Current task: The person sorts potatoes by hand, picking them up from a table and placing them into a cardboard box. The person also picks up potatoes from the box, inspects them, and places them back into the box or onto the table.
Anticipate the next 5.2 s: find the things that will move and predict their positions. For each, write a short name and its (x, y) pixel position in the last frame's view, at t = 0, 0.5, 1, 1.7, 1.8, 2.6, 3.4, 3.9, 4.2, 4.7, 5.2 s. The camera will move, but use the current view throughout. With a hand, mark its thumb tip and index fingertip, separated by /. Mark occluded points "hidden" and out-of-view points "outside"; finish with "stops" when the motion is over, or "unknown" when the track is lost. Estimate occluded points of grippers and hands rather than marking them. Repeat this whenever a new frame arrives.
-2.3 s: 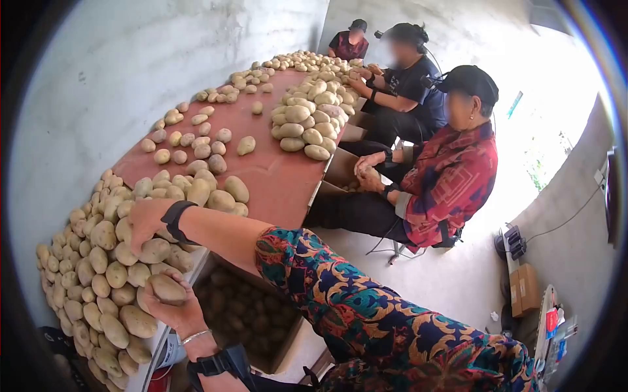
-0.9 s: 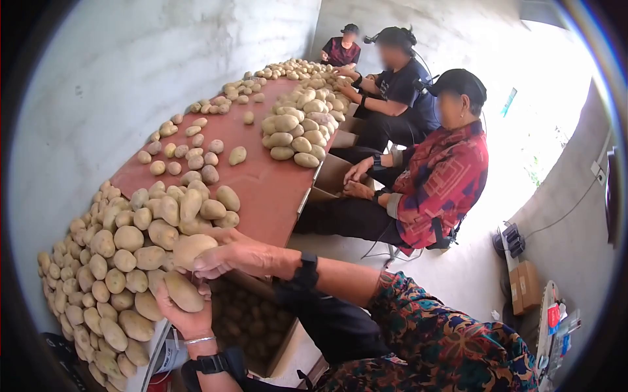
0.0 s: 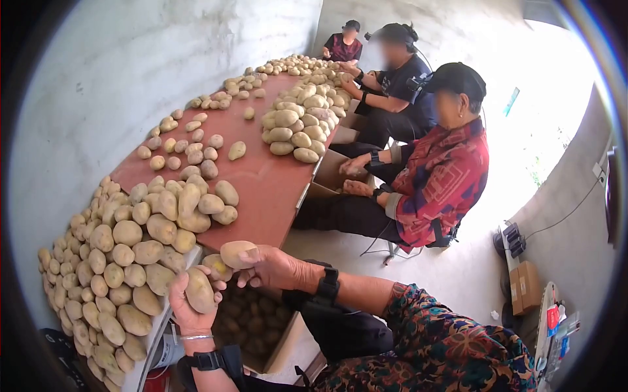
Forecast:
oval brownish potato: (199, 290) (205, 293) (226, 315) hidden hidden hidden hidden hidden hidden hidden hidden
smooth tan potato: (239, 254) (246, 255) (253, 258) (257, 259) (257, 259) (250, 297) hidden hidden hidden hidden hidden
left hand: (177, 270)/(201, 270) (188, 274)/(210, 276) (236, 296)/(227, 299) (223, 334)/(233, 331) (226, 335)/(235, 332) (196, 319)/(196, 311) (189, 314)/(190, 308) (194, 312)/(199, 307) (199, 308)/(203, 303) (205, 303)/(208, 297) (207, 302)/(210, 298)
right hand: (241, 254)/(229, 260) (246, 257)/(234, 255) (252, 242)/(243, 253) (255, 244)/(243, 256) (254, 245)/(241, 257) (236, 297)/(241, 296) (242, 319)/(233, 309) (236, 205)/(235, 144) (242, 152)/(240, 91) (238, 102)/(245, 52) (272, 77)/(287, 18)

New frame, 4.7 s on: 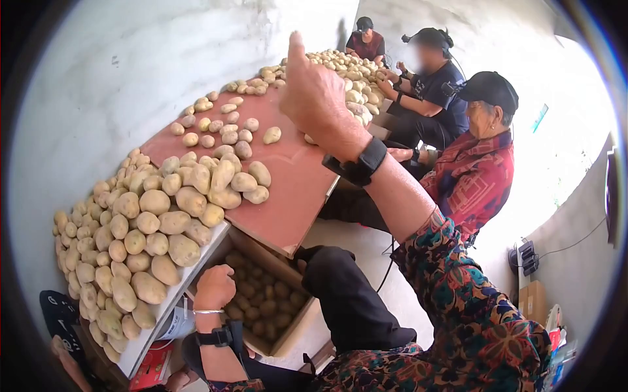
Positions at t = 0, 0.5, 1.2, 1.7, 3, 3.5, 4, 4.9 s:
long pale potato: (223, 175) (223, 175) (223, 175) (223, 175) (223, 175) (207, 167) (201, 170) (213, 213)
left hand: (227, 279)/(230, 274) (229, 278)/(232, 275) (222, 279)/(226, 273) (209, 269)/(211, 264) (206, 243)/(206, 240) (199, 244)/(199, 241) (191, 228)/(198, 229) (205, 232)/(206, 224)
right hand: (291, 85)/(302, 39) (328, 64)/(345, 13) (262, 145)/(265, 140) (284, 279)/(287, 273) (195, 166)/(208, 155) (187, 186)/(198, 166) (190, 186)/(197, 173) (214, 215)/(207, 205)

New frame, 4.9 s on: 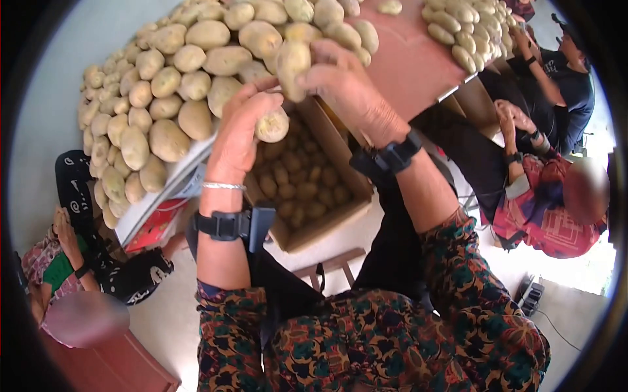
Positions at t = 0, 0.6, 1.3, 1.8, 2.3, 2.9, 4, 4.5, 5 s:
long pale potato: (292, 67) (330, 101) hidden hidden hidden hidden hidden hidden hidden
round blemished potato: (272, 124) (300, 219) hidden hidden hidden hidden hidden hidden hidden
large pale oval potato: (135, 146) (135, 146) (135, 146) (135, 146) (135, 146) (134, 146) (317, 111) (347, 84) (350, 90)
left hand: (277, 95)/(282, 81) (298, 187)/(286, 188) (262, 164)/(260, 160) (285, 147)/(286, 139) (300, 127)/(296, 112) (148, 152)/(120, 151) (297, 186)/(269, 154) (275, 174)/(263, 165) (253, 116)/(222, 94)
right hand: (303, 74)/(294, 55) (331, 79)/(321, 86) (298, 158)/(297, 135) (325, 71)/(317, 75) (325, 67)/(318, 68) (327, 71)/(319, 72) (310, 84)/(292, 100) (371, 51)/(340, 54) (376, 51)/(347, 56)

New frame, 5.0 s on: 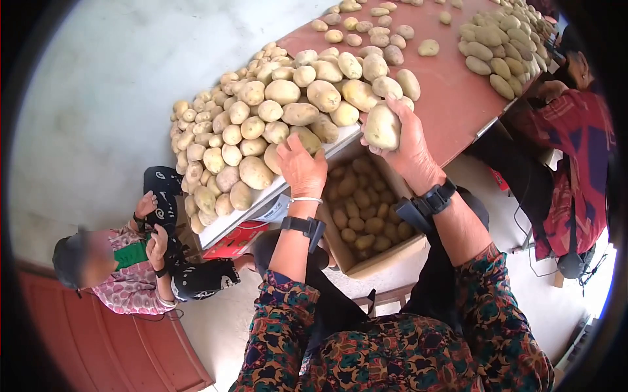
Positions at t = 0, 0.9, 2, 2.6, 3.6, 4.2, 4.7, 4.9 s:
large pale oval potato: (383, 127) (384, 144) (389, 202) hidden hidden hidden hidden hidden
long scarred potato: hidden hidden (260, 155) (367, 170) (389, 198) hidden hidden hidden
pale yellow potato: hidden (236, 112) (230, 174) (332, 214) (331, 213) (353, 208) hidden hidden
left hand: (319, 152)/(296, 135) (258, 146)/(251, 119) (207, 175)/(234, 149) (321, 227)/(330, 186) (324, 192)/(331, 194) (335, 213)/(343, 191) (351, 224)/(349, 210) (347, 201)/(344, 189)
right hand: (392, 95)/(376, 102) (393, 104)/(373, 118) (364, 183)/(372, 170) (379, 186)/(360, 143) (396, 204)/(383, 184) (389, 177)/(387, 161) (386, 172)/(384, 159) (383, 176)/(382, 165)

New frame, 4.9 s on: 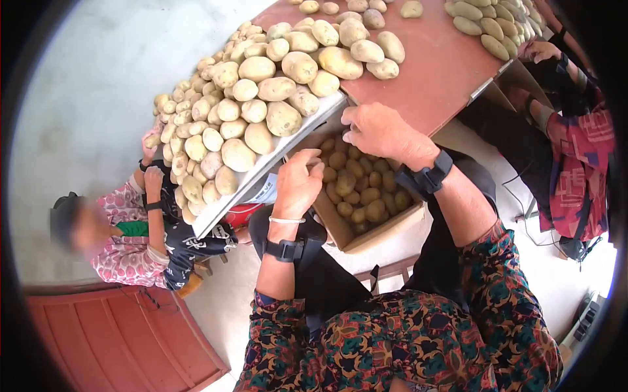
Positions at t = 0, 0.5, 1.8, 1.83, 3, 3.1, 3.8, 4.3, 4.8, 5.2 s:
round pale potato: hidden hidden hidden hidden (224, 106) (224, 105) (293, 139) (223, 153) (205, 159) (235, 134)
small tan potato: (254, 111) (254, 111) (254, 111) (254, 111) (254, 111) (254, 111) (254, 111) (254, 111) (245, 115) (273, 97)
left hand: (319, 164)/(316, 152) (255, 96)/(233, 88) (230, 72)/(215, 61) (232, 71)/(218, 62) (232, 101)/(214, 104) (231, 99)/(215, 103) (274, 121)/(298, 121) (205, 152)/(217, 138) (189, 164)/(196, 147) (215, 122)/(238, 114)
right hand: (352, 135)/(351, 124) (347, 142)/(347, 132) (336, 149)/(338, 143) (335, 149)/(337, 144) (334, 137)/(340, 130) (334, 137)/(340, 130) (326, 117)/(332, 125) (307, 108)/(309, 93) (258, 123)/(243, 112) (261, 117)/(269, 83)

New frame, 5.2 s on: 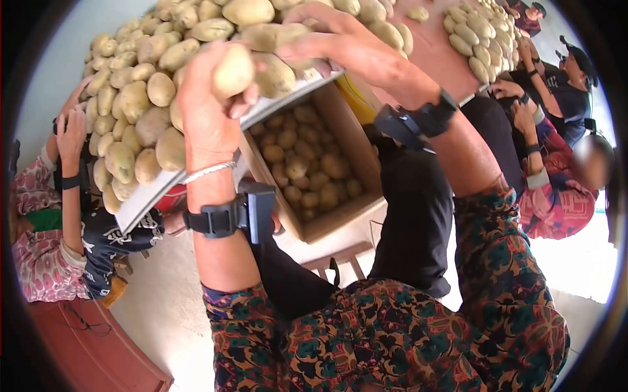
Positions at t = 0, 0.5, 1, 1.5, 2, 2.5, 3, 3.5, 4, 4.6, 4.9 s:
round pale potato: (233, 72) (320, 163) hidden hidden hidden hidden hidden hidden hidden hidden hidden
small tan potato: (292, 41) (371, 118) (334, 204) hidden hidden hidden hidden hidden hidden hidden hidden
oval beige potato: (387, 34) (387, 34) (387, 34) (387, 34) (375, 29) (371, 93) hidden hidden hidden hidden hidden
left hand: (211, 45)/(245, 46) (318, 149)/(316, 138) (311, 127)/(309, 122) (297, 124)/(299, 121) (294, 125)/(294, 117) (299, 113)/(296, 107) (439, 229)/(475, 109) (431, 273)/(482, 249) (436, 274)/(486, 271) (444, 264)/(487, 212) (441, 282)/(476, 215)
right hand: (289, 57)/(295, 23) (378, 138)/(359, 100) (339, 203)/(332, 171) (386, 50)/(396, 45) (382, 32)/(381, 23) (372, 99)/(362, 86) (373, 196)/(365, 68) (470, 296)/(454, 341) (494, 324)/(461, 348) (485, 234)/(413, 172) (491, 240)/(411, 174)

